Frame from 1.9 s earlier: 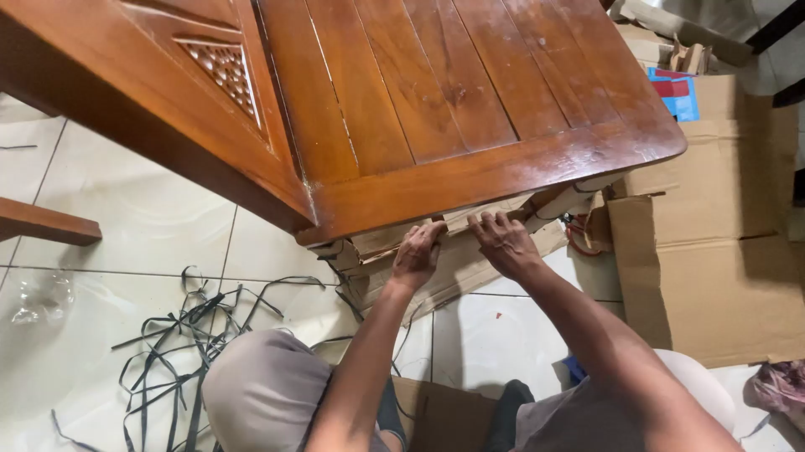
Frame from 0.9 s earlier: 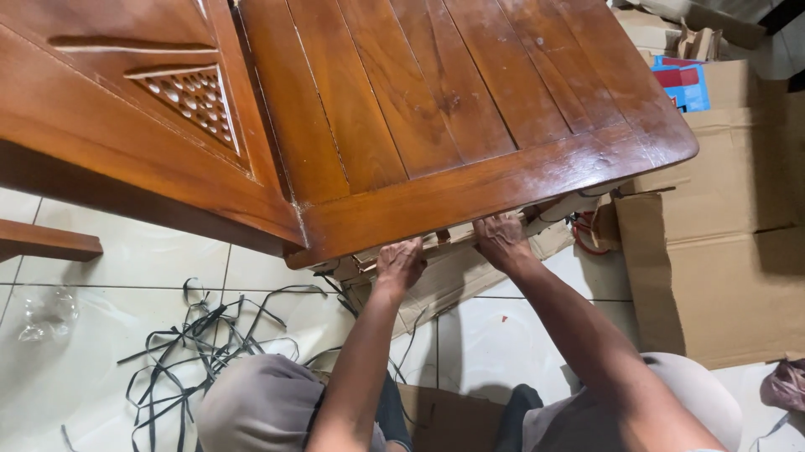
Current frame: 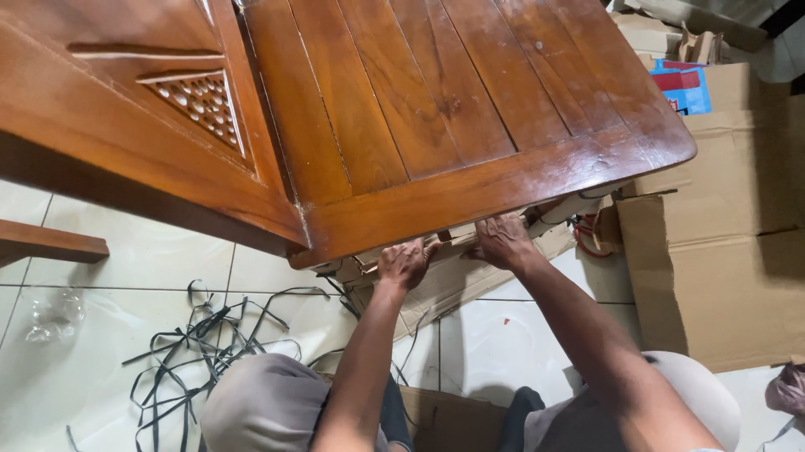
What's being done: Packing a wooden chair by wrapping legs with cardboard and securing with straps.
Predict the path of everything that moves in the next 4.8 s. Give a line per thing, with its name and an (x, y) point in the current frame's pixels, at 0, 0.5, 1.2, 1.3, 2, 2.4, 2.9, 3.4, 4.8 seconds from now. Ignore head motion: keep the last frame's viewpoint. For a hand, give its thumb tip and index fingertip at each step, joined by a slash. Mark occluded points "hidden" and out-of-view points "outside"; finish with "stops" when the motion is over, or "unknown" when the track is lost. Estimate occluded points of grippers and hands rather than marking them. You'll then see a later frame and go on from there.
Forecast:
folded cardboard strip: (453, 245) (433, 261) (425, 262) (429, 262) (430, 258) stops
short black plastic strap: (404, 364) (404, 364) (404, 364) (404, 364) (404, 364) (404, 364) (404, 364) (398, 356) (434, 350)
left hand: (437, 240)/(418, 256) (414, 252)/(398, 262) (412, 249)/(400, 260) (412, 250)/(402, 261) (416, 250)/(403, 259) (424, 253)/(404, 256) (426, 252)/(407, 256) (423, 248)/(405, 252) (423, 246)/(405, 250)
right hand: (476, 252)/(486, 231) (451, 252)/(467, 254) (444, 273)/(441, 245) (450, 257)/(449, 241) (456, 265)/(456, 248) (416, 312)/(416, 296) (414, 355)/(405, 336) (404, 374)/(396, 357) (433, 335)/(433, 338)

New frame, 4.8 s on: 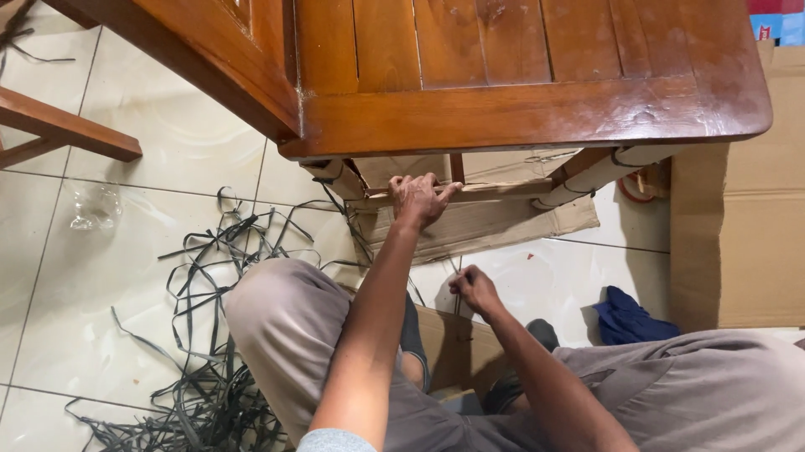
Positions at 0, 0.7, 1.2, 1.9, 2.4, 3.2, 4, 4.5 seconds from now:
folded cardboard strip: (463, 193) (463, 194) (463, 193) (446, 196) (448, 197) (450, 197) (448, 201) (444, 202)
short black plastic strap: (457, 284) (507, 235) (514, 196) (518, 195) (525, 182) (525, 186) (524, 187) (514, 191)
left hand: (457, 184)/(437, 188) (458, 184)/(438, 189) (458, 184)/(438, 189) (515, 174)/(497, 186) (502, 174)/(498, 183) (524, 177)/(504, 181) (523, 178)/(497, 192) (517, 179)/(498, 193)
right hand: (456, 276)/(456, 280) (514, 213)/(510, 212) (516, 179)/(519, 190) (511, 183)/(506, 198) (514, 180)/(507, 196) (516, 210)/(518, 207) (518, 202)/(524, 205) (515, 199)/(519, 206)

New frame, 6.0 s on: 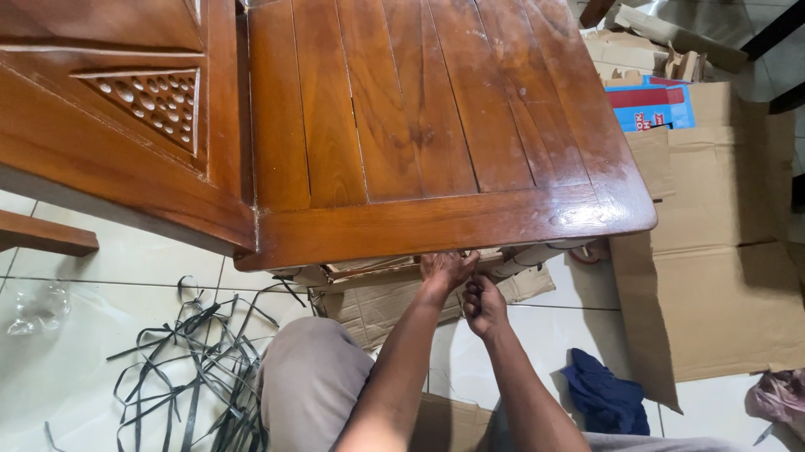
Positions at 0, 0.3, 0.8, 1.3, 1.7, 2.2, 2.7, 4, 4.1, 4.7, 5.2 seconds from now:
short black plastic strap: (469, 282) (470, 283) (478, 258) (471, 249) (473, 249) (473, 250) (485, 272) (473, 267) (473, 266) (474, 266) (472, 284)
left hand: (480, 249)/(458, 260) (482, 247)/(461, 261) (476, 253)/(470, 252) (470, 255)/(471, 252) (469, 260)/(474, 253) (468, 260)/(472, 256) (471, 255)/(471, 252) (473, 248)/(467, 256) (471, 247)/(466, 254) (476, 262)/(476, 256) (473, 281)/(470, 277)
right hand: (473, 277)/(485, 283) (475, 281)/(473, 279) (479, 261)/(480, 263) (480, 243)/(480, 250) (481, 241)/(484, 251) (482, 243)/(484, 249) (508, 287)/(503, 285) (476, 280)/(472, 275) (475, 281)/(471, 279) (476, 288)/(469, 282) (476, 297)/(471, 287)

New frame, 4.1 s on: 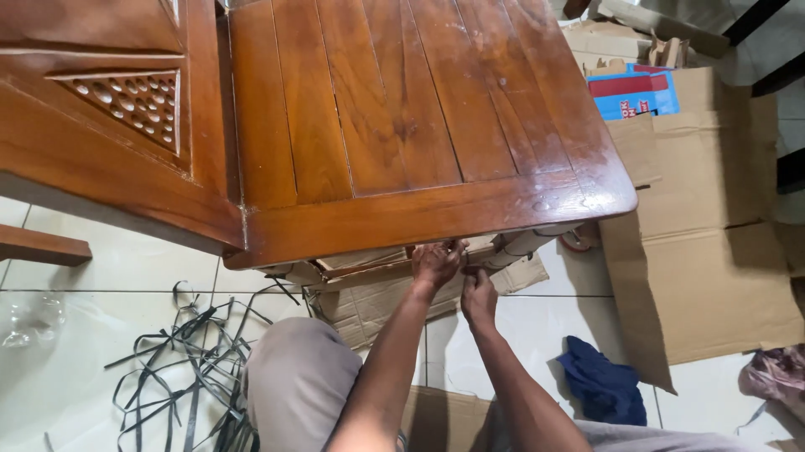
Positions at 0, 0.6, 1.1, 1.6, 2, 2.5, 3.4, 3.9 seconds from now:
short black plastic strap: (467, 260) (467, 259) (466, 278) (465, 280) (465, 267) stops
left hand: (464, 241)/(458, 248) (469, 255)/(468, 250) (466, 275)/(463, 271) (463, 275)/(463, 271) (464, 278)/(465, 273) (463, 280)/(465, 277) (459, 286)/(463, 280) (458, 268)/(459, 266)

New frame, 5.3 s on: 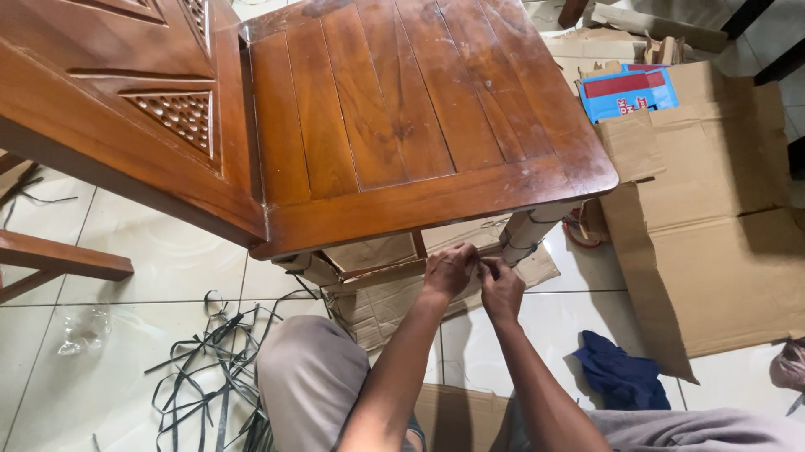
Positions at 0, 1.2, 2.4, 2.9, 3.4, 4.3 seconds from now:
left hand: (473, 257)/(471, 259) (472, 260)/(472, 257) (464, 240)/(463, 245) stops

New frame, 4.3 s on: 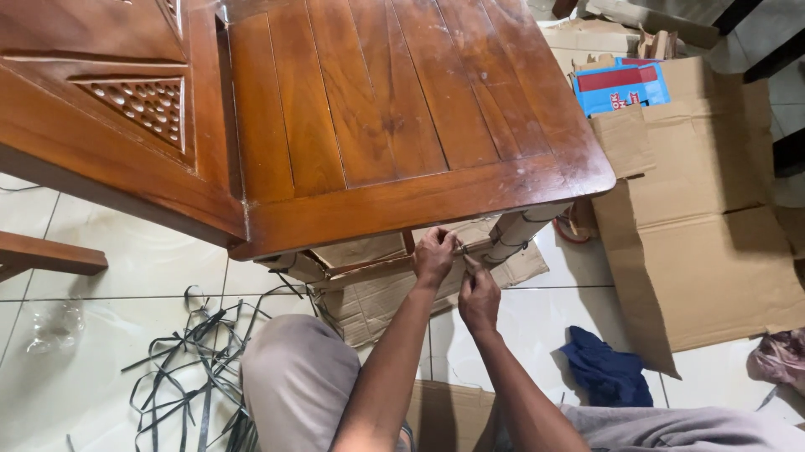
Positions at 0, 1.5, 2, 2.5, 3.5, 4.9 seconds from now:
left hand: (455, 234)/(457, 240) (462, 252)/(464, 249) stops
right hand: (467, 278)/(462, 255) (465, 277)/(463, 263) (488, 271)/(482, 266) (464, 272)/(469, 258) (468, 263)/(465, 265) (466, 257)/(467, 255)

